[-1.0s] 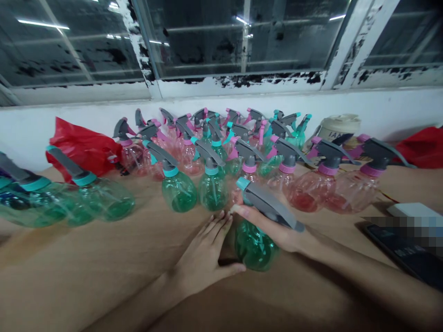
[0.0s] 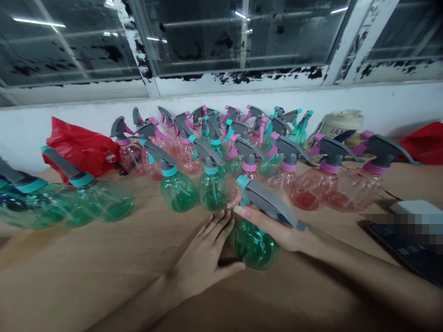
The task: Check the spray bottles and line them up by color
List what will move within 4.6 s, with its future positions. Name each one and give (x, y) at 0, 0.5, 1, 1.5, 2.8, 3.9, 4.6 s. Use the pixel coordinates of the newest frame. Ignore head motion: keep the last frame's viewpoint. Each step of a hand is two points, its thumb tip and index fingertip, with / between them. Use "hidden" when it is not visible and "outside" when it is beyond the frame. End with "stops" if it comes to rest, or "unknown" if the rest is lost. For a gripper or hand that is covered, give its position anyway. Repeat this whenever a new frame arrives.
right hand: (238, 212)/(237, 212) (238, 212)/(230, 193) (237, 213)/(228, 188) (239, 217)/(225, 190) (239, 219)/(227, 192) (240, 208)/(251, 209) (239, 209)/(231, 194)

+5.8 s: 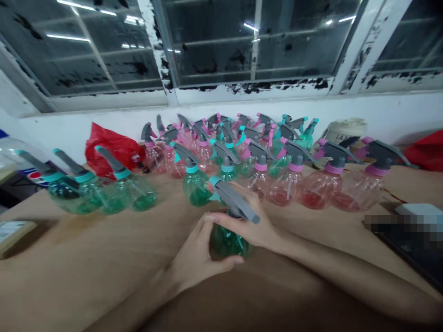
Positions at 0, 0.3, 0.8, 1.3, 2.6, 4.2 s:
green spray bottle with grey and teal trigger: (230, 226) (173, 237) (155, 201) (161, 187) (165, 180) (165, 180)
green spray bottle with grey and teal trigger: (195, 180) (195, 180) (195, 180) (194, 182) (201, 218) (270, 219)
left hand: (238, 256)/(228, 214) (180, 251)/(175, 223) (159, 211)/(150, 196) (165, 198)/(157, 183) unknown
right hand: (207, 220)/(209, 199) (140, 249)/(144, 205) (171, 173)/(177, 160) (176, 159)/(191, 151) (178, 198)/(191, 184) (257, 204)/(244, 185)

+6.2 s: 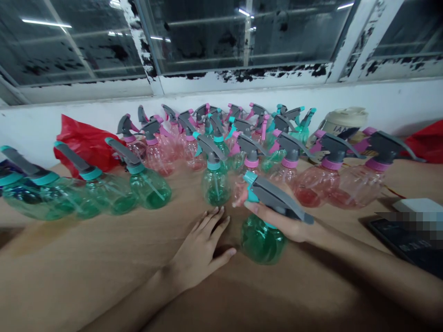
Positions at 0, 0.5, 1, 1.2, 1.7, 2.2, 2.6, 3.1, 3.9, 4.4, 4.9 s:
green spray bottle with grey and teal trigger: hidden (264, 226) (264, 225) (264, 226) (264, 222) (264, 222) (264, 222) (266, 221) (265, 221) (268, 224) (256, 227)
left hand: (233, 252)/(230, 218) (232, 250)/(230, 218) (232, 250)/(229, 218) (233, 251)/(230, 218) (232, 250)/(230, 218) (232, 250)/(230, 218) (233, 250)/(230, 218) (232, 250)/(231, 218) (232, 250)/(230, 218) (232, 250)/(230, 218) (239, 260)/(232, 214)

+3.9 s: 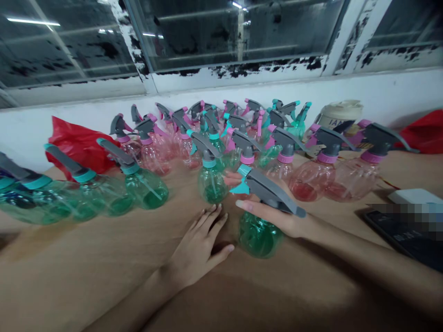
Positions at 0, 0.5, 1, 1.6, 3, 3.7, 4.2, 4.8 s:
green spray bottle with grey and teal trigger: (260, 218) (263, 220) (252, 222) (180, 222) (173, 180) (176, 176) stops
green spray bottle with grey and teal trigger: (211, 173) (211, 173) (211, 173) (211, 173) (212, 191) (254, 219) (282, 221) (269, 209)
left hand: (230, 246)/(228, 216) (231, 247)/(228, 216) (237, 256)/(228, 212) (194, 238)/(180, 211) (182, 205)/(166, 184) (264, 252)/(241, 221) (250, 250)/(242, 213) (245, 247)/(237, 214)
right hand: (240, 207)/(229, 185) (241, 206)/(240, 203) (235, 213)/(225, 186) (156, 231)/(152, 178) (204, 159)/(205, 149) (248, 231)/(249, 170) (268, 201)/(261, 188) (253, 194)/(243, 179)

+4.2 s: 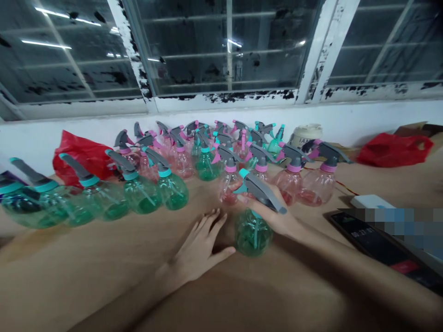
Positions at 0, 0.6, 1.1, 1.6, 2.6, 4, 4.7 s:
green spray bottle with grey and teal trigger: (254, 218) (245, 209) (245, 210) (245, 211) (245, 212) (244, 207) (245, 206)
right hand: (241, 200)/(236, 190) (231, 195)/(224, 183) (231, 194)/(232, 197) (231, 196)/(228, 188) (231, 194)/(233, 202) (230, 194)/(226, 184) (230, 194)/(226, 185)

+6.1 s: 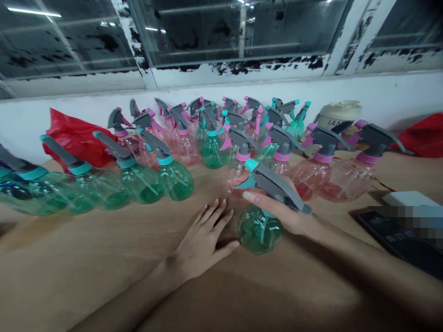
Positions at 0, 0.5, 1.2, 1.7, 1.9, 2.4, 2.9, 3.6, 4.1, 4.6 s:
green spray bottle with grey and teal trigger: (262, 212) (261, 207) (263, 205) (259, 205) (244, 209) (218, 206) (205, 181) (204, 171) stops
left hand: (239, 245)/(232, 211) (238, 244)/(233, 212) (237, 244)/(233, 212) (237, 243)/(230, 205) (239, 244)/(224, 199) (223, 232)/(207, 197) (197, 215)/(192, 195) (200, 234)/(202, 216) (212, 175)/(196, 167) (211, 172)/(189, 161)
right hand: (243, 199)/(236, 187) (245, 193)/(236, 177) (246, 188)/(240, 183) (249, 197)/(239, 173) (231, 203)/(240, 206) (202, 213)/(211, 189) (197, 185)/(211, 164) (202, 176)/(220, 151) (250, 183)/(251, 177) (232, 171)/(248, 155)

